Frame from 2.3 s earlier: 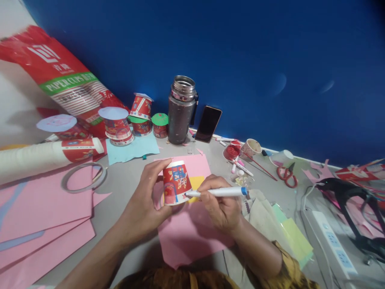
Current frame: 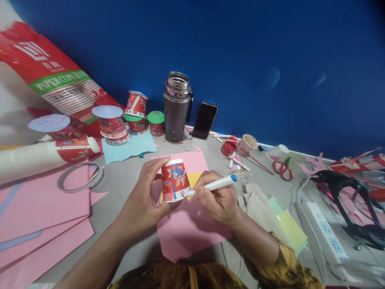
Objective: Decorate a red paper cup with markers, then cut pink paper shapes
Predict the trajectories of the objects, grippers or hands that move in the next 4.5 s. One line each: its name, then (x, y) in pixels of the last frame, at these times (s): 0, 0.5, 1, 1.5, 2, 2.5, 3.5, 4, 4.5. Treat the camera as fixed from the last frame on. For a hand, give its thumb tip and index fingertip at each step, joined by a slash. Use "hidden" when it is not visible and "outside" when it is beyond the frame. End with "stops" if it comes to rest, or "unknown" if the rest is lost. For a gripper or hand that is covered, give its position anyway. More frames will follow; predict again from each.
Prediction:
white marker with blue end: (212, 185) (213, 186) (215, 184) (215, 183) (215, 183) (214, 183) (215, 183) (217, 182) (225, 181)
right hand: (198, 186)/(195, 192) (199, 186)/(196, 192) (201, 185)/(198, 192) (201, 185)/(199, 191) (202, 183)/(199, 189) (201, 185)/(198, 192) (202, 184)/(200, 191) (204, 182)/(201, 189) (209, 179)/(206, 185)

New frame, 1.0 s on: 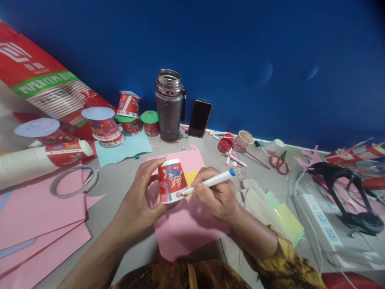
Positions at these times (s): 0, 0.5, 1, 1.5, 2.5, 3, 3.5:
white marker with blue end: (209, 182) (210, 181) (210, 181) (209, 181) (209, 181) (212, 180) (219, 178)
left hand: (171, 193)/(167, 160) (167, 195)/(168, 161) (168, 195)/(168, 161) (168, 195)/(170, 161) (171, 194)/(168, 160) (169, 195)/(167, 160) (164, 190)/(158, 158)
right hand: (195, 183)/(193, 191) (196, 184)/(193, 190) (196, 182)/(194, 188) (195, 183)/(193, 191) (197, 183)/(195, 190) (199, 180)/(196, 188) (203, 178)/(200, 184)

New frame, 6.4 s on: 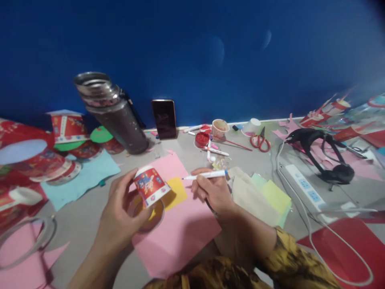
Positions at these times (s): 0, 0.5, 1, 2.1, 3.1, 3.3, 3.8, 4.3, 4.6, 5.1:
red paper cup: (152, 185) (145, 185) (138, 184) (145, 199) (151, 205) stops
white marker with blue end: (206, 175) (203, 182) (181, 187) stops
white marker with red tip: (218, 152) (218, 152) hidden (183, 242) (188, 245) stops
right hand: (196, 180)/(190, 179) (189, 185)/(188, 185) (207, 165)/(203, 164) (196, 278)/(171, 216) (174, 237)/(165, 241) (172, 239)/(164, 242) (170, 240)/(162, 242) (168, 243)/(163, 242) (171, 241)/(166, 240) (171, 239)/(165, 238)

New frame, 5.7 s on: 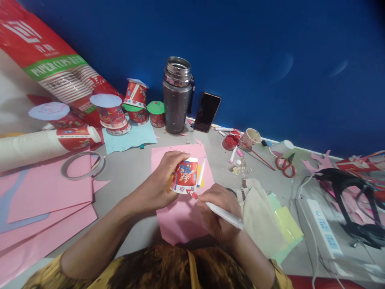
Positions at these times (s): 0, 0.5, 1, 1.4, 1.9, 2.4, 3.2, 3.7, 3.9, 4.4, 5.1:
white marker with red tip: (217, 210) (220, 209) (221, 212) (218, 213) (220, 212) (223, 211) (230, 213) (230, 214) (232, 213) (230, 215) (232, 212)
left hand: (183, 184)/(192, 156) (184, 184)/(193, 156) (189, 185)/(192, 157) (189, 185)/(193, 158) (190, 186)/(193, 158) (189, 186)/(193, 158) (190, 187)/(189, 157) stops
right hand: (202, 202)/(197, 203) (204, 201)/(198, 202) (204, 203)/(199, 204) (201, 204)/(197, 205) (203, 203)/(198, 206) (204, 203)/(199, 205) (214, 205)/(211, 208) (214, 204)/(211, 208) (217, 204)/(213, 207) (215, 207)/(210, 210) (216, 204)/(212, 208)

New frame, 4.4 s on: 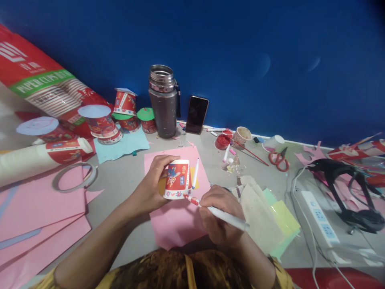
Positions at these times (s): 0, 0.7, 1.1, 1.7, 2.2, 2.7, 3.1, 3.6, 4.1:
white marker with red tip: (218, 213) (220, 209) (219, 210) (221, 210) (230, 207) (211, 202) (204, 205) (222, 204) (219, 213)
left hand: (183, 189)/(180, 160) (183, 190)/(179, 160) (183, 190)/(180, 159) (184, 190)/(181, 160) (184, 191)/(179, 158) (186, 204)/(174, 157) (181, 198)/(180, 158) (180, 193)/(179, 158) (180, 194)/(179, 157)
right hand: (203, 206)/(199, 209) (205, 203)/(201, 208) (205, 204)/(200, 209) (206, 204)/(202, 209) (212, 199)/(205, 198) (199, 194)/(198, 195) (196, 201)/(192, 196) (210, 199)/(208, 194) (207, 210)/(203, 209)

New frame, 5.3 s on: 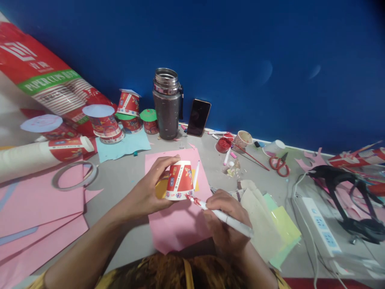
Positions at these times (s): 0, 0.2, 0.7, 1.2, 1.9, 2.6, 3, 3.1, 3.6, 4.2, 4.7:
white marker with red tip: (221, 216) (219, 216) (220, 214) (221, 215) (229, 207) (209, 215) (202, 217) (205, 219) (223, 219) (223, 216) (221, 218)
left hand: (180, 196)/(181, 159) (181, 197)/(181, 159) (181, 197)/(181, 160) (181, 197)/(182, 160) (182, 196)/(179, 159) (185, 208)/(183, 162) (181, 211)/(183, 162) (180, 208)/(181, 162) (179, 199)/(179, 160) stops
right hand: (207, 209)/(204, 211) (205, 209)/(202, 212) (207, 208)/(205, 210) (207, 210)/(205, 212) (213, 200)/(211, 198) (201, 203)/(198, 205) (196, 205)/(192, 205) (198, 208)/(194, 205) (208, 213)/(202, 211) stops

